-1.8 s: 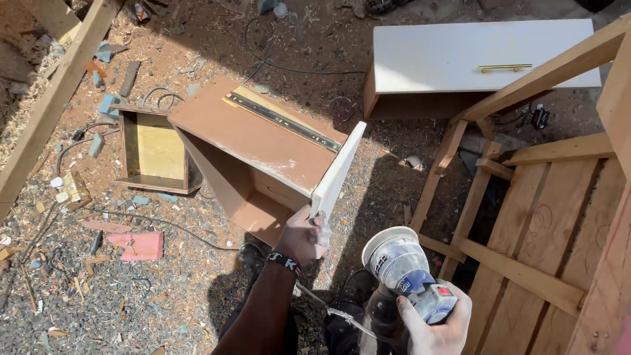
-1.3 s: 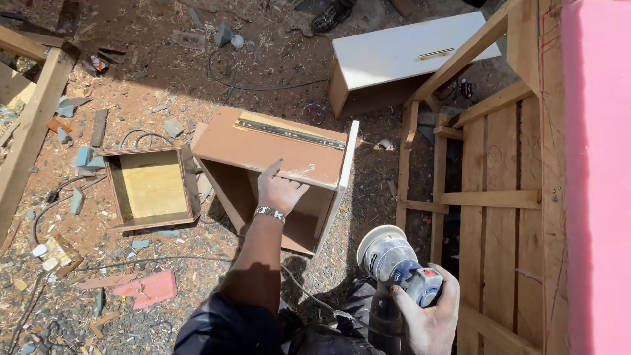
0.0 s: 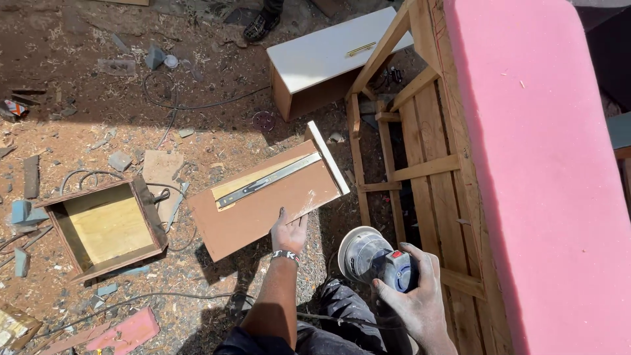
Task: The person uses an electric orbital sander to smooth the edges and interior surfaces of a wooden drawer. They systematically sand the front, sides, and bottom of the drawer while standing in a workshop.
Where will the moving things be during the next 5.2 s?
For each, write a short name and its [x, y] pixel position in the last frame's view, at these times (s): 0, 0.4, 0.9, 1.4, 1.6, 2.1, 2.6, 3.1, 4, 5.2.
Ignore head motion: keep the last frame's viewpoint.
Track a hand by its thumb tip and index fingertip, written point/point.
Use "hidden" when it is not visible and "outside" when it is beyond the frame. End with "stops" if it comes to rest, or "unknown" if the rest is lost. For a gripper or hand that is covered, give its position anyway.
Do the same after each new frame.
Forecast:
brown wooden drawer with white front and metal slide: [268, 195] [272, 193] [275, 196] [284, 208] [289, 203] [286, 206] [287, 200] [289, 206] [283, 209] [287, 211]
blue and grey electric orbital sander: [378, 261] [353, 269] [301, 240] [306, 207] [287, 222] [294, 227] [243, 249] [271, 236] [332, 217] [312, 233]
left hand: [284, 208]/[287, 205] [258, 236]/[264, 247] [247, 267]/[237, 248] [245, 265]/[243, 251] [250, 266]/[250, 254] [222, 247]/[224, 227] [225, 233]/[228, 219] [238, 249]/[225, 227] [231, 249]/[219, 228] [241, 238]/[247, 223]
right hand: [378, 285]/[401, 247] [347, 291]/[368, 254] [296, 254]/[310, 221] [295, 219]/[314, 193] [274, 240]/[300, 216] [282, 238]/[313, 223] [226, 271]/[254, 243] [256, 253]/[286, 234] [320, 225]/[350, 214] [297, 250]/[324, 229]

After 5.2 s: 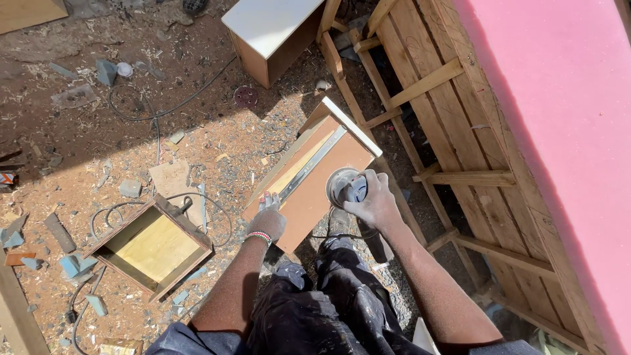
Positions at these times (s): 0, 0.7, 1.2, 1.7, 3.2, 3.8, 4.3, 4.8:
blue and grey electric orbital sander: [348, 187] [343, 188] [354, 164] [312, 217] [323, 192] [293, 231] [316, 207] [349, 163]
left hand: [281, 214]/[279, 199] [281, 212]/[276, 198] [279, 209]/[284, 196] [276, 207]/[282, 194] [277, 205]/[283, 189] [278, 205]/[282, 187] [278, 209]/[282, 191] [285, 202]/[286, 193]
right hand: [342, 208]/[357, 180] [336, 206]/[353, 183] [347, 178]/[365, 154] [306, 242]/[314, 212] [316, 210]/[330, 183] [290, 261]/[290, 229] [310, 229]/[323, 202] [342, 175]/[363, 153]

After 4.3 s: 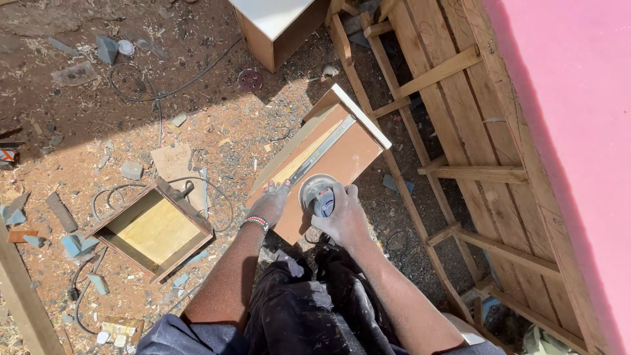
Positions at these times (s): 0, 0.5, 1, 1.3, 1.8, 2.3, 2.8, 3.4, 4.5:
blue and grey electric orbital sander: [320, 198] [357, 154] [361, 148] [353, 173] [312, 211] [372, 160] [363, 145] [330, 195] [353, 157]
left hand: [281, 198]/[286, 179] [288, 191]/[290, 182] [286, 197]/[294, 183] [294, 188]/[287, 181] [280, 203]/[288, 186] [293, 187]/[284, 185] [280, 200]/[284, 193] [282, 199]/[279, 201] [286, 196]/[290, 189]
right hand: [314, 220]/[328, 193] [349, 166]/[372, 144] [355, 159]/[378, 139] [347, 193]/[365, 166] [302, 238]/[311, 208] [367, 175]/[385, 153] [355, 159]/[375, 137] [323, 218]/[335, 189] [346, 168]/[366, 148]

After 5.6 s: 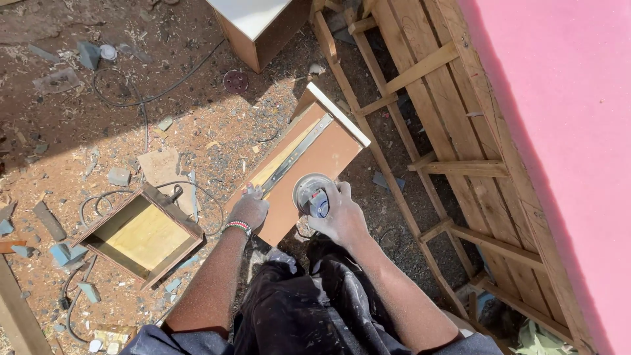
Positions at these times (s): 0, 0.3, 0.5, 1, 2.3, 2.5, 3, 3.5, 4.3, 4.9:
brown wooden drawer with white front and metal slide: [298, 163] [290, 171] [289, 173] [291, 170] [290, 171] [290, 176] [293, 171] [291, 169] [297, 174] [295, 174]
blue and grey electric orbital sander: [314, 198] [350, 173] [354, 169] [334, 178] [379, 145] [367, 143] [322, 80] [363, 130] [332, 75] [376, 127]
left hand: [260, 204]/[263, 199] [268, 200]/[260, 191] [271, 203]/[253, 190] [287, 221]/[262, 213] [319, 169]/[303, 148] [324, 170]/[309, 148] [316, 160]/[307, 142] [315, 142]/[308, 140] [310, 160]/[306, 142] [302, 164]/[302, 147]
right hand: [310, 220]/[321, 192] [344, 192]/[358, 168] [348, 190]/[359, 163] [334, 204]/[329, 174] [379, 163]/[389, 135] [367, 161]/[376, 132] [321, 94]/[324, 62] [372, 151]/[366, 117] [332, 85]/[334, 49] [391, 142]/[378, 110]

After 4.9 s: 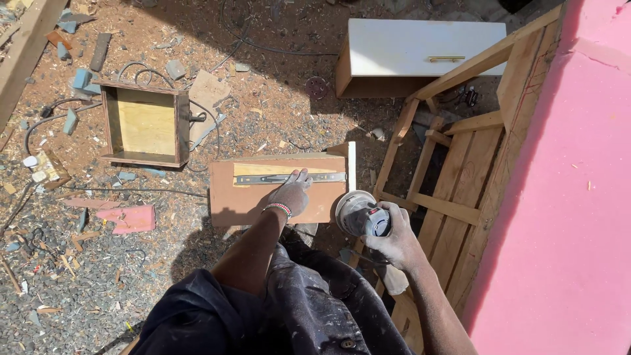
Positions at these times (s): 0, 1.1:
blue and grey electric orbital sander: [363, 216] [361, 166]
left hand: [294, 187]/[307, 176] [307, 193]/[310, 182]
right hand: [361, 237]/[377, 206] [363, 170]/[382, 153]

